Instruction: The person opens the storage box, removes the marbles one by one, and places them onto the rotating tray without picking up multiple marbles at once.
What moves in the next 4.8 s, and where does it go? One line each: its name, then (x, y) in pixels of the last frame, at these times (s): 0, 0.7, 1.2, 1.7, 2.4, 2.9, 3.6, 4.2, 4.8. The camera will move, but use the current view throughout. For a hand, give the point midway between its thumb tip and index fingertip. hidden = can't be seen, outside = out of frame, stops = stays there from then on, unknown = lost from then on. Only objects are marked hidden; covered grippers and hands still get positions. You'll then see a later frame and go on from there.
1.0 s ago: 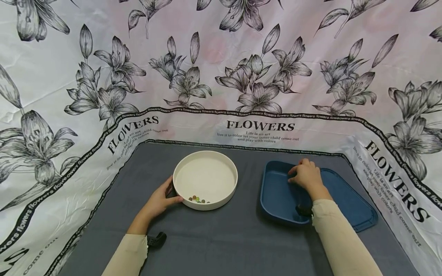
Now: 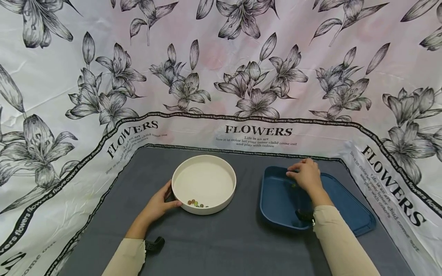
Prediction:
blue glass marble: hidden (262, 163) (234, 168) (215, 167) (200, 201) stops
right hand: (290, 171) (264, 162) (236, 166) (218, 167) (211, 175) (228, 165) (273, 158) (291, 163) (295, 176)

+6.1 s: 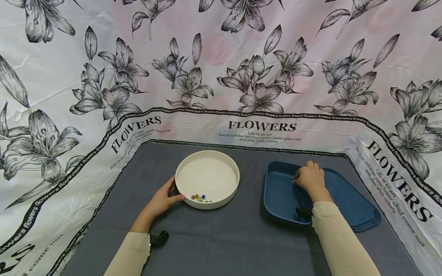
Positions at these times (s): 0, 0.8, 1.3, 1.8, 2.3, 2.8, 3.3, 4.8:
yellow-green glass marble: hidden hidden hidden (278, 160) (257, 157) (238, 160) (220, 168) (204, 197)
right hand: (296, 180) (300, 175) (295, 164) (281, 160) (260, 157) (242, 160) (225, 166) (249, 164)

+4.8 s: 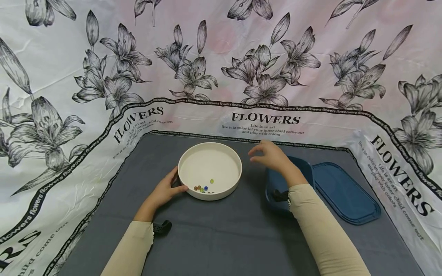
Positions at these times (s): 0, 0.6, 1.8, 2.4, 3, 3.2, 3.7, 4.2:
small glass marble: hidden hidden hidden hidden (288, 162) (284, 161) (270, 159) (255, 159)
right hand: (252, 157) (282, 155) (295, 168) (293, 171) (291, 161) (287, 160) (274, 159) (257, 159)

